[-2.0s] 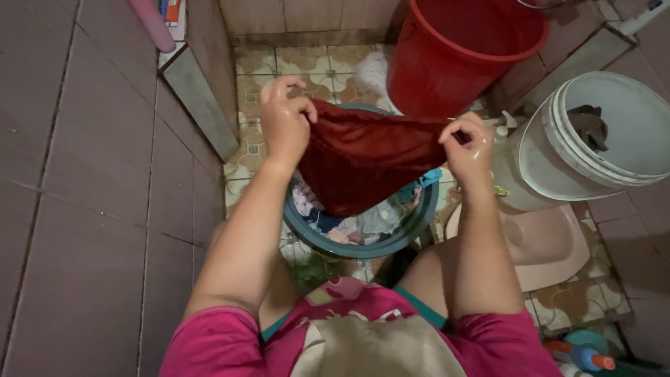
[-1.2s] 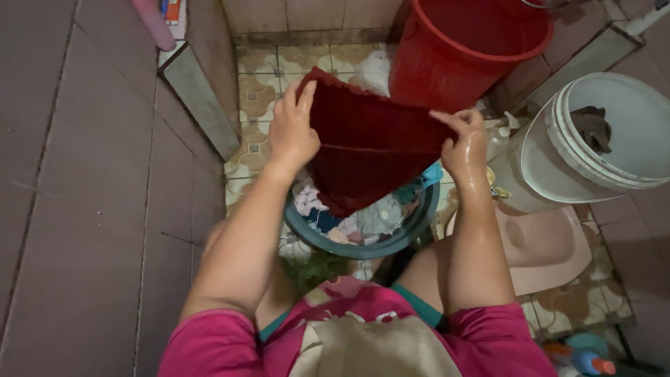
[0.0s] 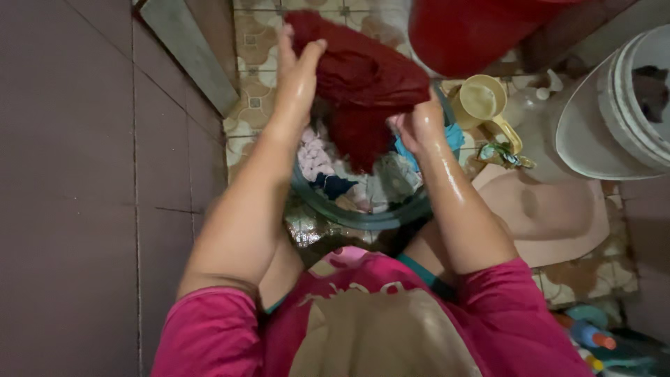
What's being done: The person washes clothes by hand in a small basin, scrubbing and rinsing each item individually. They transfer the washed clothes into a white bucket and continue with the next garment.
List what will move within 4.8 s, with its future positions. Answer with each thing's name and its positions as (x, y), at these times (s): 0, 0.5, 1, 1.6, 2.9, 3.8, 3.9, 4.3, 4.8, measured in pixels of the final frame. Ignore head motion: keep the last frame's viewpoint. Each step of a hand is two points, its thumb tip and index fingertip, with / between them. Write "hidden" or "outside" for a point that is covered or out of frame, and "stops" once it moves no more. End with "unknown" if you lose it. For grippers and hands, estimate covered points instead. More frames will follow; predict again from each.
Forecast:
dark red garment: (361, 84) (360, 62) (275, 40) (304, 43) (360, 111) (360, 110) (363, 118) (367, 125) (321, 111)
purple garment with elastic waistband: hidden hidden (372, 105) (379, 111) (367, 69) (396, 63) (415, 66) (406, 79) (347, 61)
left hand: (318, 42)/(294, 19) (343, 85)/(320, 31) (270, 74)/(233, 27) (299, 71)/(267, 26) (352, 83)/(346, 73) (345, 70)/(363, 56) (348, 74)/(379, 65) (346, 75)/(387, 74) (296, 54)/(334, 29)
right hand: (410, 80)/(401, 73) (388, 79)/(388, 38) (359, 149)/(362, 146) (396, 102)/(393, 97) (400, 116)/(414, 45) (445, 68)/(447, 42) (469, 60)/(471, 35) (426, 62)/(429, 41) (416, 68)/(409, 52)

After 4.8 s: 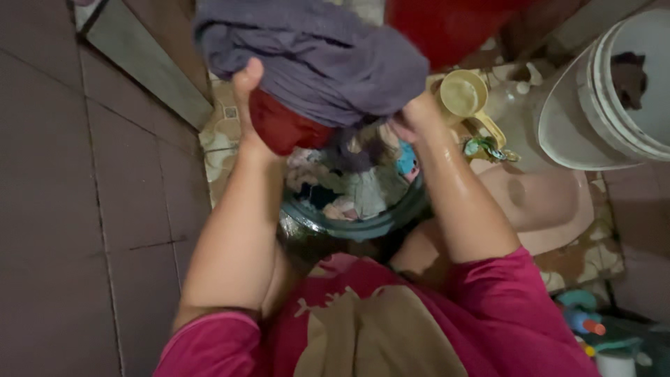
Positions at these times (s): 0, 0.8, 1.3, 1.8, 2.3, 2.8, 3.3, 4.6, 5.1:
dark red garment: (288, 126) (273, 88) (325, 90) (324, 125) (305, 125) (332, 136) (328, 165) (272, 131) (312, 155)
purple garment with elastic waistband: (314, 65) (404, 91) (363, 116) (382, 98) (304, 70) (367, 54) (286, 80) (214, 50) (283, 66)
purple long-sleeved shirt: hidden hidden hidden hidden hidden hidden hidden (351, 93) (381, 27)
left hand: (253, 66)/(295, 33) (277, 66)/(240, 38) (352, 120)/(330, 83) (307, 85)/(298, 69) (245, 72)/(273, 51) (275, 65)/(310, 59) (296, 79)/(306, 61) (257, 57)/(238, 41) (316, 72)/(298, 58)
right hand: (390, 67)/(383, 48) (476, 39)/(475, 24) (363, 125)/(365, 96) (414, 87)/(419, 53) (324, 141)/(323, 100) (395, 44)/(382, 22) (292, 137)/(291, 81) (350, 110)/(351, 115) outside

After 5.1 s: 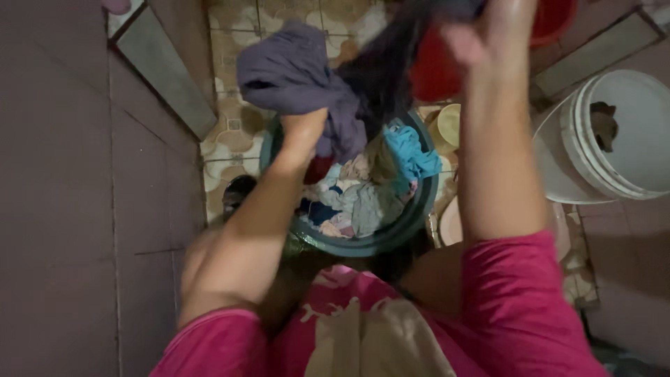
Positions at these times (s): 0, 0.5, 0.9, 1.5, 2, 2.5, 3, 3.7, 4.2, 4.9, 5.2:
dark red garment: (318, 168) (346, 168) (331, 159) (312, 153) (309, 146) (307, 140) (305, 134) hidden hidden hidden hidden
purple garment with elastic waistband: (298, 84) (347, 130) (333, 133) hidden hidden hidden hidden (321, 60) stops
purple long-sleeved shirt: (393, 58) (321, 67) (318, 80) (275, 87) (271, 97) (257, 83) (297, 61) (326, 81) (395, 62) (375, 137) (374, 159)
teal laundry basin: (351, 173) (351, 173) (351, 173) (351, 156) (339, 86) (324, 22) stops
left hand: (330, 92)/(313, 78) (338, 95)/(338, 88) (305, 87)/(323, 72) (272, 85)/(288, 69) (257, 77)/(272, 65) (246, 69)/(259, 57) (310, 49)/(309, 37) (315, 109)/(298, 87) (355, 75)/(353, 62) (342, 92)/(347, 82) (353, 97)/(366, 92)
right hand: outside outside (385, 146)/(387, 128) (345, 241)/(339, 234) (337, 169)/(327, 160) (310, 110)/(317, 84) (333, 109)/(351, 45) (347, 93)/(353, 90) (473, 46)/(473, 12) (448, 115)/(434, 114) (450, 122)/(453, 125)

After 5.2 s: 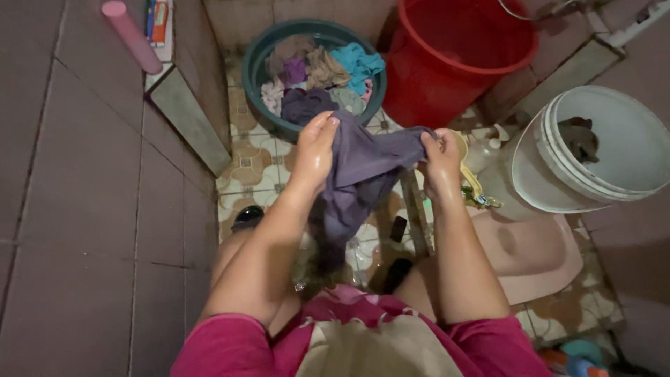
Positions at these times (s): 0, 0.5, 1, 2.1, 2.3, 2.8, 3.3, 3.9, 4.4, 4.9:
purple long-sleeved shirt: (361, 173) (345, 159) (370, 167) (365, 173) (363, 161) (374, 169) (360, 156) (363, 158) (353, 147) (348, 154)
left hand: (336, 119)/(347, 115) (297, 102)/(298, 119) (341, 126)/(323, 124) (305, 117)/(312, 106) (331, 126)/(326, 117) (255, 114)/(246, 110) (277, 100)/(300, 113) (259, 110)/(250, 100) (236, 94)/(255, 105) (232, 98)/(218, 85)
right hand: (426, 135)/(428, 138) (415, 164)/(416, 150) (443, 141)/(450, 133) (428, 167)/(437, 148) (446, 133)/(438, 131) (495, 123)/(490, 123) (446, 143)/(439, 135) (490, 126)/(476, 123) (459, 128)/(471, 119) (491, 144)/(495, 126)

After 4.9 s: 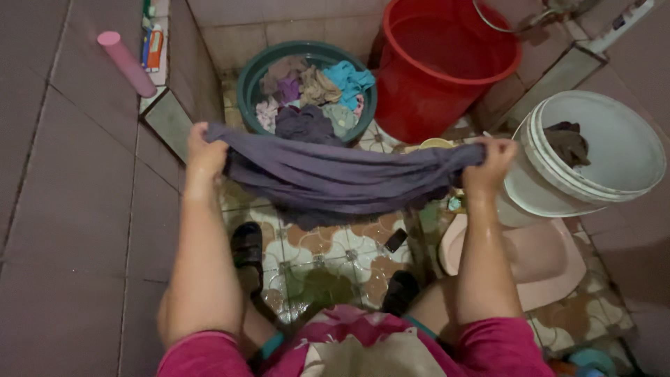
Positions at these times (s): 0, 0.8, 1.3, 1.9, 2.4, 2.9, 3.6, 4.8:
purple long-sleeved shirt: (340, 178) (344, 179) (333, 189) (327, 211) (316, 201) (317, 191) (316, 232) (315, 228)
small black scrub brush: (396, 240) (396, 240) (396, 240) (396, 240) (396, 240) (396, 240) (400, 248) (439, 219)
left hand: (230, 134)/(217, 122) (184, 128)/(203, 126) (208, 120)/(210, 114) (215, 219)/(224, 216) (226, 194)/(230, 193) (178, 214)/(180, 214) (296, 281)/(296, 270) (302, 280)/(303, 272)
right hand: (477, 160)/(479, 144) (500, 162)/(492, 156) (450, 137)/(443, 137) (435, 224)/(430, 213) (410, 185)/(404, 183) (446, 191)/(445, 197) (391, 256)/(396, 243) (429, 227)/(437, 213)

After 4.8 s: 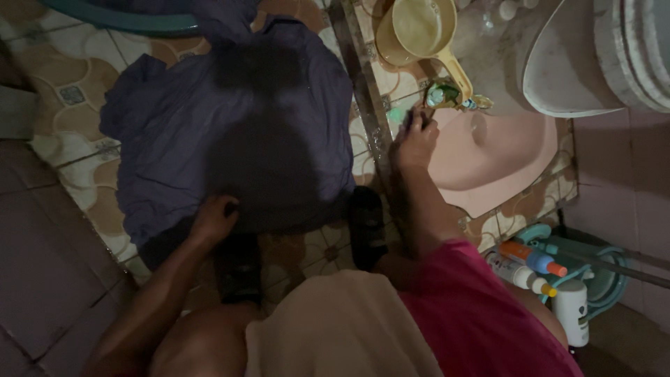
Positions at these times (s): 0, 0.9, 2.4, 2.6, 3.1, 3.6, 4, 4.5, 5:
purple long-sleeved shirt: (236, 136) (236, 136) (248, 152) (245, 148) (245, 151) (244, 149) (240, 147) (245, 154) (241, 157)
small black scrub brush: (418, 118) (452, 42) (286, 102) (248, 202) (267, 111) hidden hidden hidden hidden
left hand: (236, 213)/(234, 200) (234, 213)/(234, 200) (225, 245)/(227, 241) (232, 247)/(235, 242) (233, 245)/(235, 242) (229, 239)/(231, 232) (226, 240)/(213, 235) (196, 245)/(199, 239) (192, 254)/(194, 252)
right hand: (402, 128)/(415, 108) (454, 50)/(452, 42) (267, 150)/(271, 144) (251, 159)/(255, 153) (255, 109)/(265, 115) (214, 134)/(225, 135) (187, 140)/(196, 140) (272, 141)/(275, 141) (314, 111)/(316, 109)

